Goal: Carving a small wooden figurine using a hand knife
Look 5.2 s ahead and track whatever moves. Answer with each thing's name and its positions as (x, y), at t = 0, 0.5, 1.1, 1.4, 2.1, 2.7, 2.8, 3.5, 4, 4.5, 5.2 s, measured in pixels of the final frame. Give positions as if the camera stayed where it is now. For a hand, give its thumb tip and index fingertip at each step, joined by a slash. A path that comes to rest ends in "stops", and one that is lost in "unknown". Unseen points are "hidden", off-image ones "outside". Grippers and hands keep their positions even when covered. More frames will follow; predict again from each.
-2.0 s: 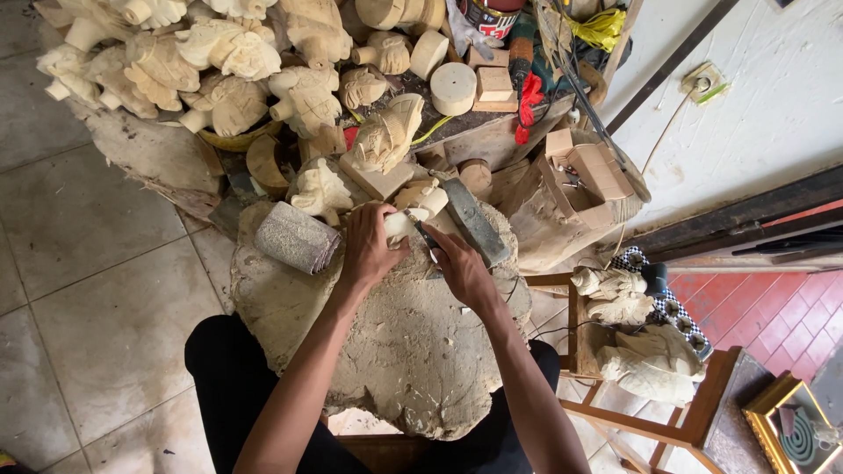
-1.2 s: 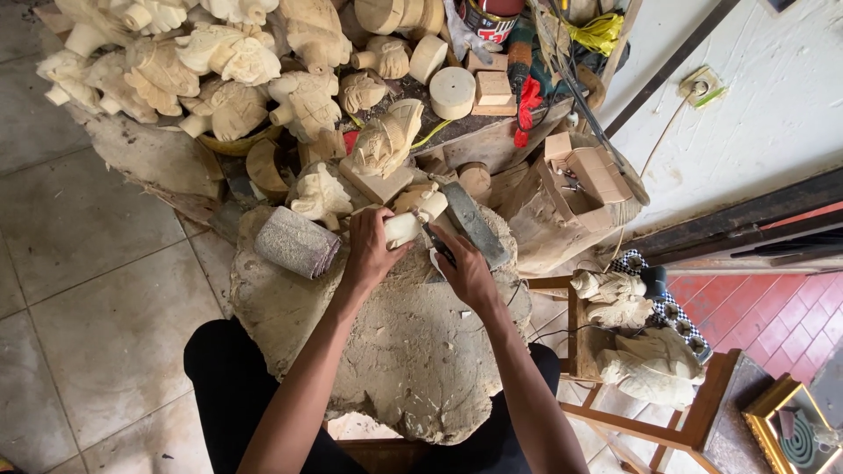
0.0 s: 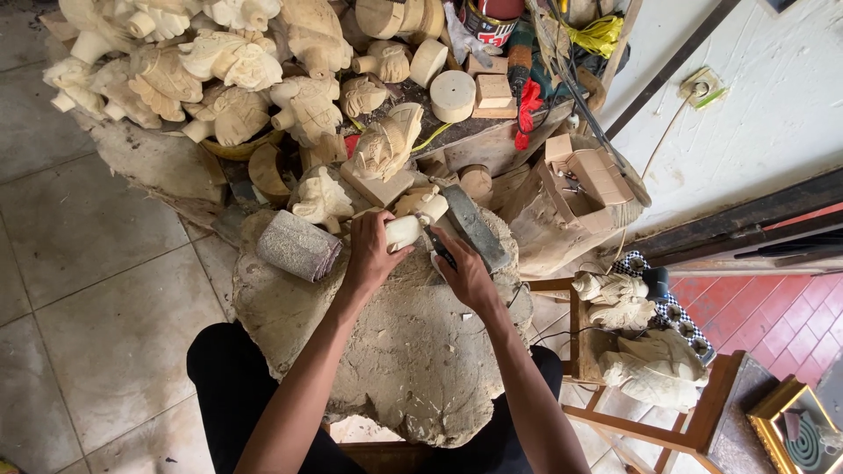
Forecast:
dark-handled carving knife: (439, 246) (432, 245) (431, 246) (439, 248) (438, 250) (438, 249) (436, 247) (429, 253) (423, 260) (423, 259) (440, 247)
right hand: (435, 258)/(429, 226) (431, 263)/(425, 231) (429, 261)/(422, 233) (439, 261)/(431, 234) (437, 262)/(428, 234) (438, 260)/(430, 235) (435, 261)/(428, 236) (428, 267)/(420, 240) (423, 275)/(412, 250) (425, 274)/(414, 249) (439, 259)/(433, 230)

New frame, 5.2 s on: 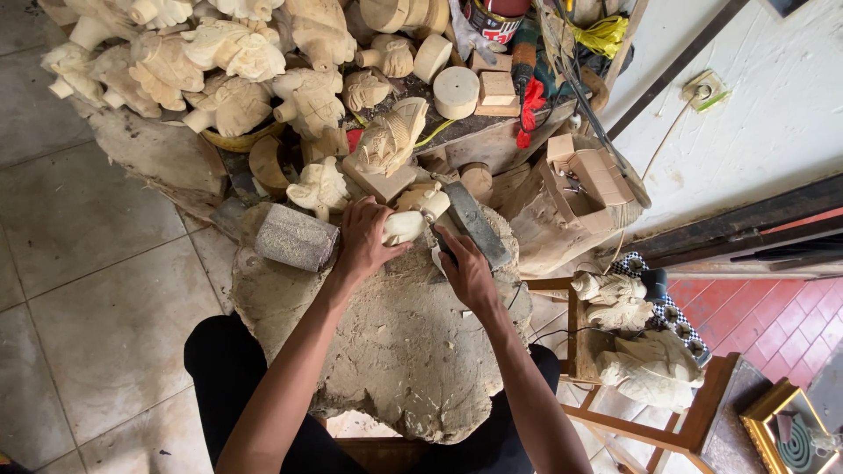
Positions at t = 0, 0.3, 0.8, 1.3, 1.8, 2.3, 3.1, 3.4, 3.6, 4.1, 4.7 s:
dark-handled carving knife: (441, 244) (433, 244) (422, 256) (423, 255) (422, 251) (421, 244) (418, 237) (420, 236) (420, 236) (415, 227) (414, 225)
right hand: (440, 256)/(435, 227) (432, 258)/(425, 231) (422, 269)/(412, 244) (424, 265)/(412, 241) (427, 261)/(412, 241) (433, 255)/(416, 237) (438, 244)/(420, 234) (439, 244)/(420, 231) (439, 244)/(420, 230) (433, 238)/(414, 224) (433, 236)/(415, 225)

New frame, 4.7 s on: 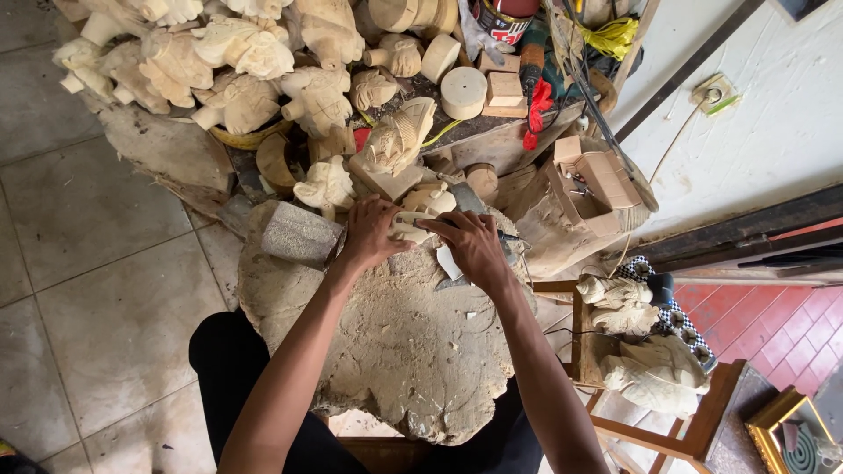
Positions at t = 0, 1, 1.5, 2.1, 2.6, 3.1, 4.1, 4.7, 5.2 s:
dark-handled carving knife: (421, 225) (424, 220) (424, 233) (429, 237) (435, 237) (425, 235) (428, 237) stops
right hand: (440, 236)/(422, 224) (442, 232)/(426, 220) (441, 241)/(423, 230) (448, 245)/(430, 231) (456, 247)/(435, 233) (442, 243)/(422, 229) (446, 244)/(427, 230) stops

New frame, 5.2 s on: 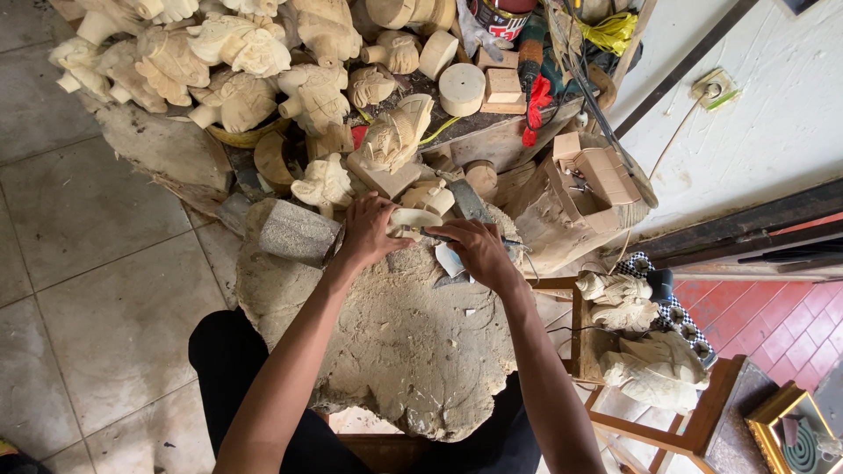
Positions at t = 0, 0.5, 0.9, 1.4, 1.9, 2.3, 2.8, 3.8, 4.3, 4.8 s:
small pale wooden figurine: (412, 221) (412, 221) (413, 223) (411, 221) (412, 219) (413, 216) (421, 207) stops
dark-handled carving knife: (432, 236) (427, 234) (436, 235) (424, 234) (439, 235) (451, 224) stops
left hand: (412, 241)/(399, 209) (410, 240)/(399, 209) (411, 241)/(399, 209) (410, 240)/(399, 210) (414, 235)/(402, 203) (418, 238)/(411, 201) (415, 232)/(419, 195) (425, 235)/(427, 202) (421, 231)/(423, 199) (424, 228)/(420, 197)
right hand: (448, 242)/(428, 228) (443, 242)/(423, 228) (456, 244)/(435, 230) (441, 238)/(420, 227) (454, 245)/(434, 227) (461, 242)/(448, 219) (449, 242)/(439, 226) (453, 242)/(442, 226) (454, 243)/(444, 228) (457, 241)/(445, 221)

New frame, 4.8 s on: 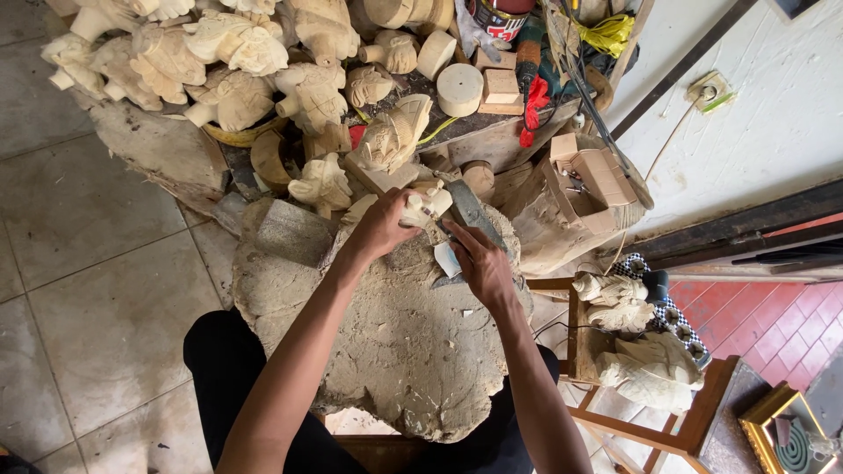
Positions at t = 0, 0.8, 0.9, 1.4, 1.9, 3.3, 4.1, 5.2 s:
small pale wooden figurine: (423, 207) (424, 208) (424, 209) (413, 212) (411, 229) (412, 231) (418, 234) (424, 238)
dark-handled carving knife: (444, 229) (444, 240) (444, 240) (446, 246) (449, 250) (441, 254) (442, 259) (442, 265)
left hand: (421, 230)/(418, 199) (420, 233)/(420, 202) (419, 232)/(419, 202) (418, 231)/(410, 202) (423, 241)/(404, 213) (410, 250)/(407, 201) (417, 252)/(406, 206) (424, 263)/(410, 215)
right hand: (454, 243)/(443, 223) (447, 250)/(436, 231) (447, 250)/(437, 231) (445, 258)/(438, 234) (443, 263)/(446, 234) (441, 268)/(438, 239) (441, 271)/(435, 242) (444, 277)/(432, 249)

